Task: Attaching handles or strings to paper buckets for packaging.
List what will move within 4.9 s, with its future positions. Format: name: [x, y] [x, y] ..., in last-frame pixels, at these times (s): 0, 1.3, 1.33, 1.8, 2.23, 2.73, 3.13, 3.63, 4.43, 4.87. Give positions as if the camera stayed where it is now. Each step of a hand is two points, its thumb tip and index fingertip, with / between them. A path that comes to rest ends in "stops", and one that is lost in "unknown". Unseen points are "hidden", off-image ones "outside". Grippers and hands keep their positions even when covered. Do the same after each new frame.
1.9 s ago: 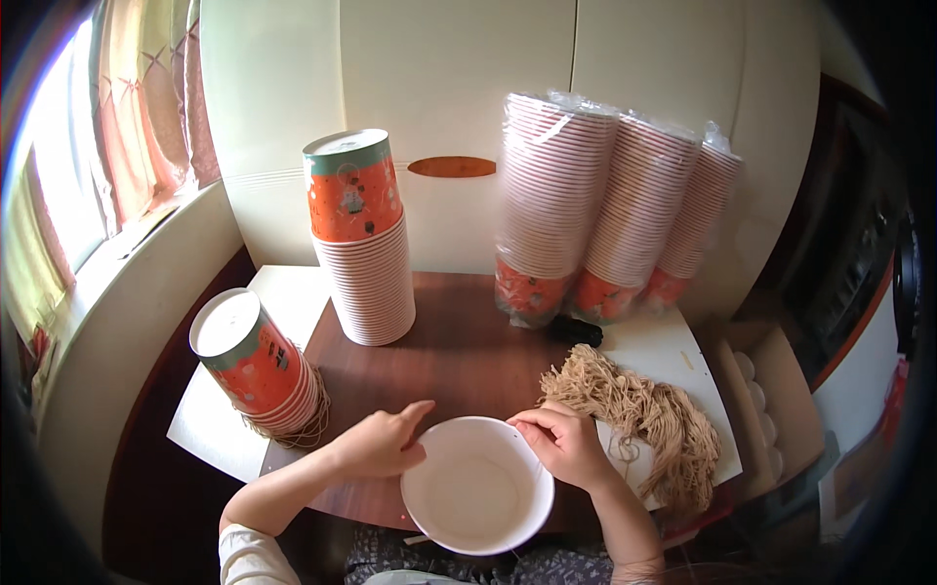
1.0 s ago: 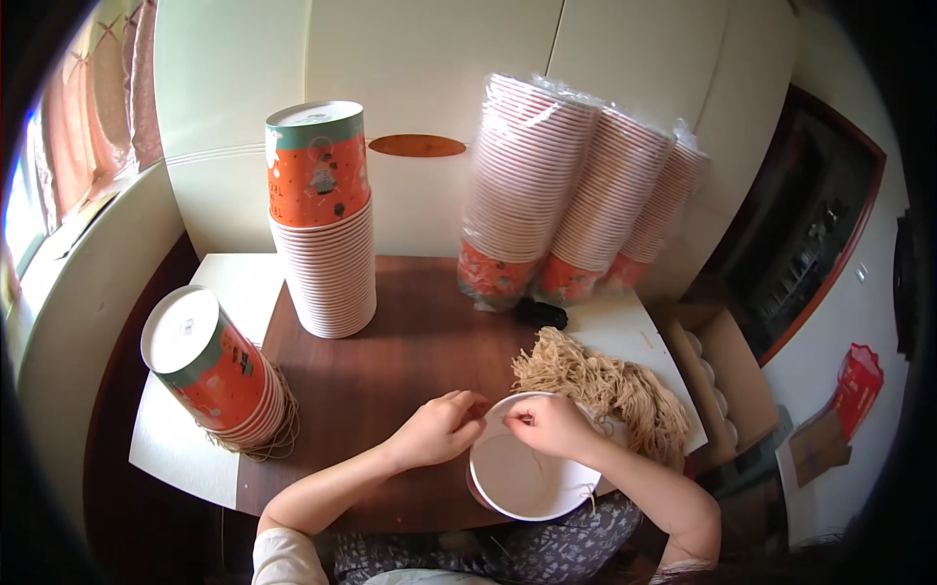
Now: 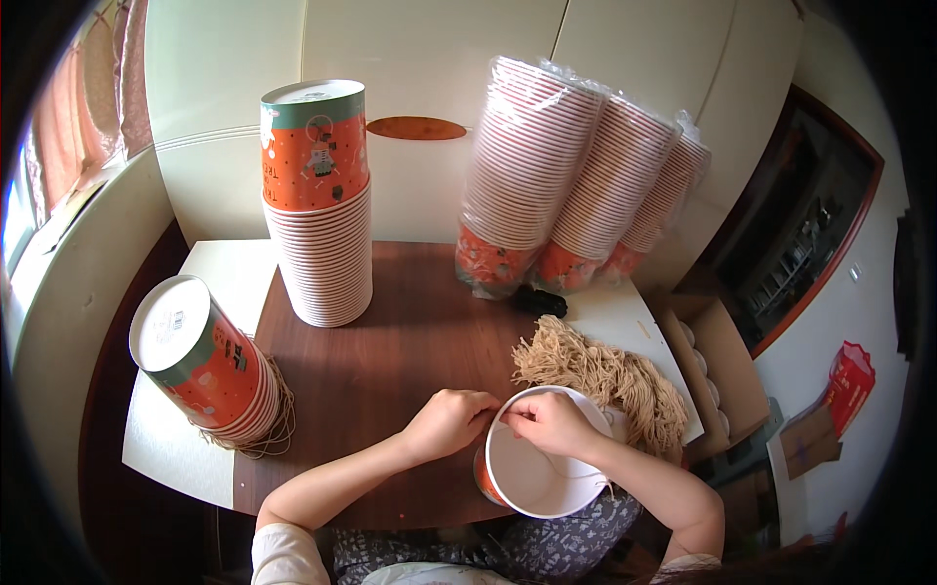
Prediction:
orange paper bucket: [539, 459] [527, 466] [530, 466] [536, 462] [535, 461] [534, 462] [534, 460] [527, 453] [530, 423] [534, 407]
piece of tan twine: [553, 465] [551, 436] [546, 428] [528, 379] [516, 376] [512, 377] [508, 386] [516, 378] [506, 398] [522, 398]
left hand: [491, 413]/[497, 406] [486, 420]/[502, 404] [490, 422]/[503, 411] [495, 404]/[503, 420] [480, 378]/[490, 387] [484, 392]/[478, 392] [481, 376]/[495, 382] [489, 393]/[492, 401] [496, 399]/[506, 408] [491, 395]/[503, 406]
right hand: [504, 418]/[503, 419] [493, 395]/[484, 392] [495, 393]/[486, 390] [508, 344]/[501, 355] [496, 350]/[500, 360] [491, 354]/[495, 361] [481, 363]/[483, 367] [515, 370]/[490, 348] [507, 371]/[503, 356] [507, 405]/[512, 397]

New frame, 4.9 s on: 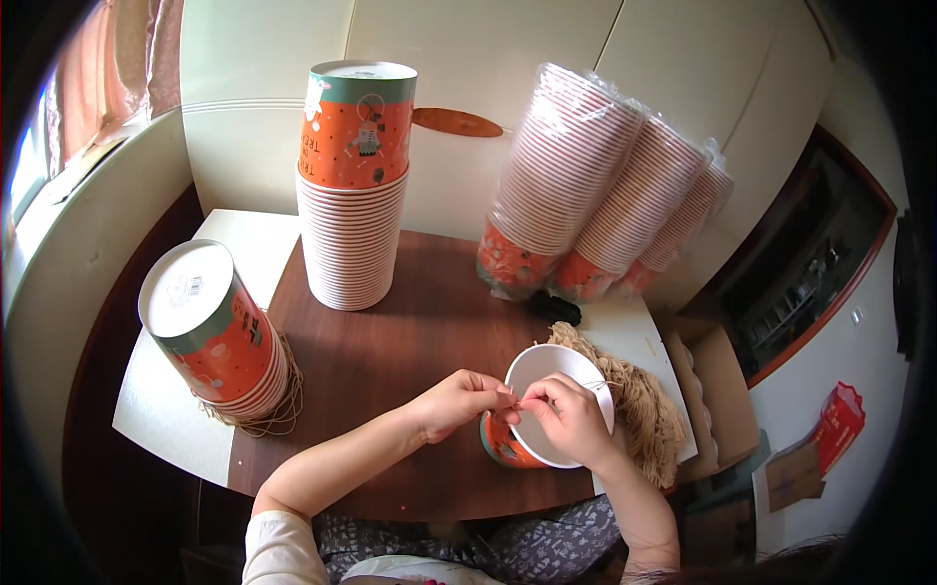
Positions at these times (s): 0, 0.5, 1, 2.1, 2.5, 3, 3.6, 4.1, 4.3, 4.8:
orange paper bucket: [549, 409] [551, 404] [552, 401] [550, 393] stops
left hand: [508, 393]/[518, 406] [506, 393]/[508, 402] [512, 405]/[507, 405] [512, 410]/[511, 396] [504, 413]/[504, 404] [509, 410]/[511, 401] [510, 406]/[510, 396] stops
right hand: [523, 405]/[529, 398] [513, 436]/[519, 432] [508, 439]/[514, 431] [525, 410]/[530, 404] [522, 413]/[528, 406] [524, 409]/[527, 404] stops

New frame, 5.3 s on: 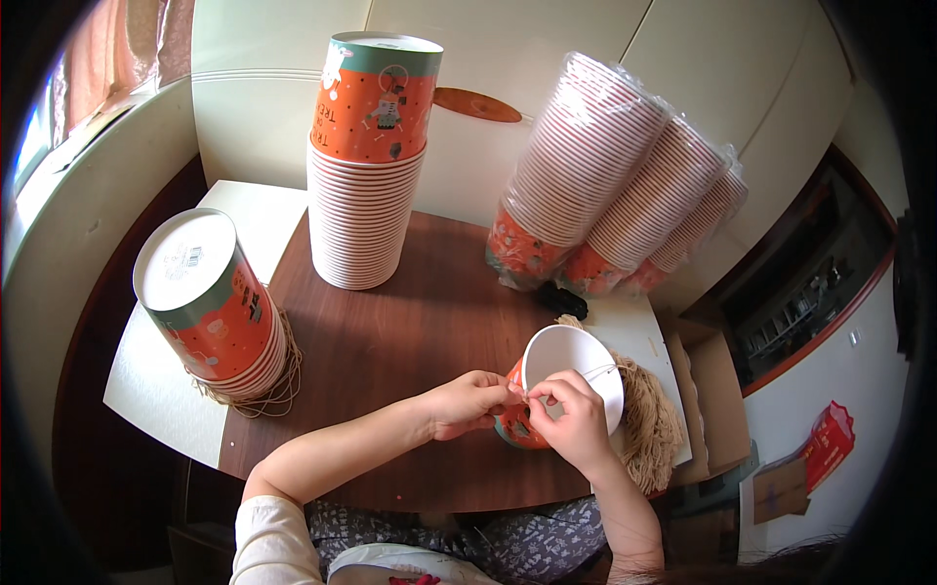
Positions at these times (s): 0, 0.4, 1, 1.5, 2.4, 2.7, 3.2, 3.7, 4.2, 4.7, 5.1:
right hand: [532, 401]/[537, 395] [523, 409]/[536, 399] [533, 400]/[540, 395] [535, 390]/[540, 388] [536, 389]/[541, 387] [535, 388]/[545, 388] [539, 374]/[538, 383] [547, 371]/[544, 377] [548, 375]/[544, 377] [523, 406]/[531, 380] [532, 410]/[535, 387]

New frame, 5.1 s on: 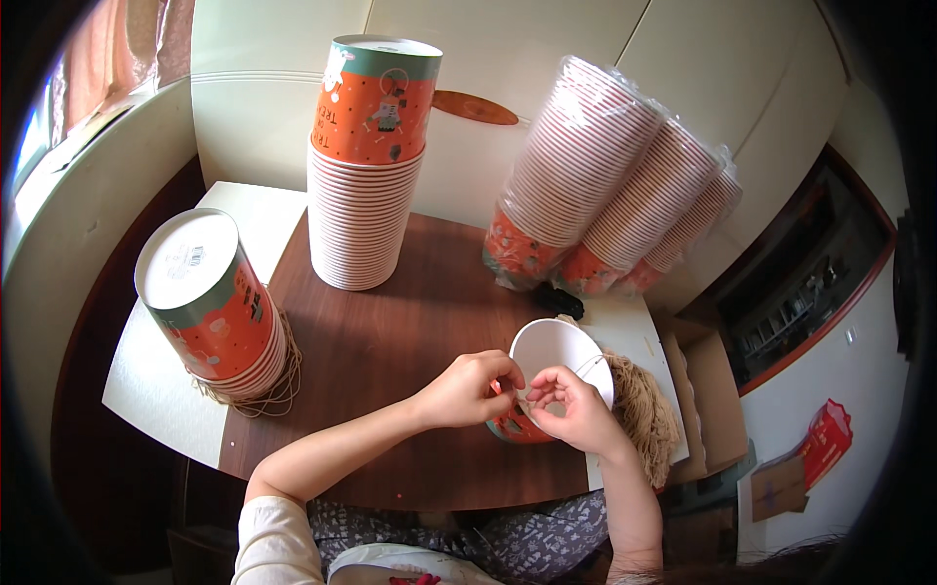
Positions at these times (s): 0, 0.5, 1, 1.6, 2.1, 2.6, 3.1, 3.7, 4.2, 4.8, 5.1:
left hand: [511, 396]/[515, 384] [518, 406]/[518, 394] [520, 396]/[518, 389] [523, 396]/[522, 387] [523, 396]/[512, 372] [523, 392]/[500, 373] [521, 412]/[521, 401] [522, 408]/[524, 398] [529, 404]/[525, 390] [523, 415]/[524, 406] [524, 413]/[524, 405]
right hand: [530, 407]/[532, 385] [534, 391]/[538, 378] [529, 398]/[538, 376] [530, 395]/[537, 380] [530, 394]/[538, 377] [533, 402]/[533, 391] [537, 408]/[541, 394] [537, 408]/[542, 397] [538, 408]/[539, 396] [538, 411]/[540, 402] [541, 408]/[542, 403]

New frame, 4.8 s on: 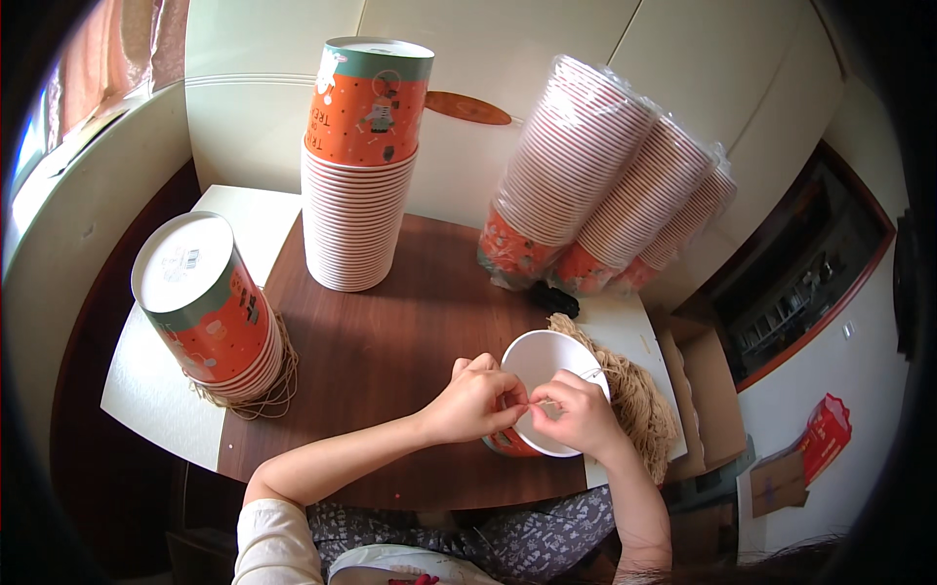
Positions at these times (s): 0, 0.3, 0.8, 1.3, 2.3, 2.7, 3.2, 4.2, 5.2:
orange paper bucket: [549, 393] [549, 396] [550, 399] [561, 419] [564, 404] [565, 398] [566, 398] stops
piece of tan twine: [539, 404] [536, 403] [538, 405] [538, 401] [547, 404] [548, 420] [543, 411] [539, 411] [547, 404]
right hand: [534, 409]/[535, 400] [537, 406]/[538, 401] [550, 408]/[555, 403] [543, 395]/[543, 401] [522, 434]/[538, 418] [526, 431]/[537, 432] [544, 402]/[539, 412] [547, 401]/[537, 410] [551, 401]/[549, 411]

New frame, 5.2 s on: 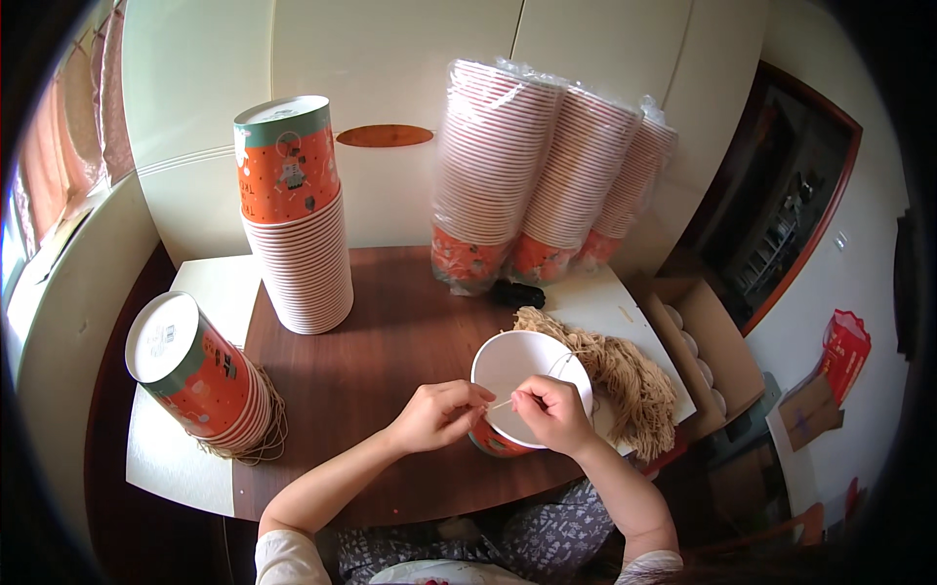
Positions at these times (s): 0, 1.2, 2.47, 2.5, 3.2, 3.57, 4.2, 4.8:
orange paper bucket: [529, 392] [442, 362] [179, 342] [181, 348] [197, 360] stops
orange paper bucket: [286, 159] [286, 159] [286, 159] [286, 159] [286, 159] [298, 164] [353, 18] [453, 366]
piece of tan twine: [512, 399] [448, 342] hidden hidden hidden hidden hidden hidden
left hand: [480, 413]/[481, 408] [383, 379]/[378, 371] [175, 417]/[173, 408] [179, 421]/[176, 413] [292, 151]/[287, 102] [298, 122]/[304, 122] [296, 3]/outside [389, 386]/[386, 365]
right hand: [513, 396]/[515, 405] [527, 315]/[511, 297] [288, 419]/[273, 408] [291, 427]/[272, 414] [766, 525]/[697, 564] [782, 495]/[785, 500] [700, 456]/[674, 409] [503, 416]/[495, 406]

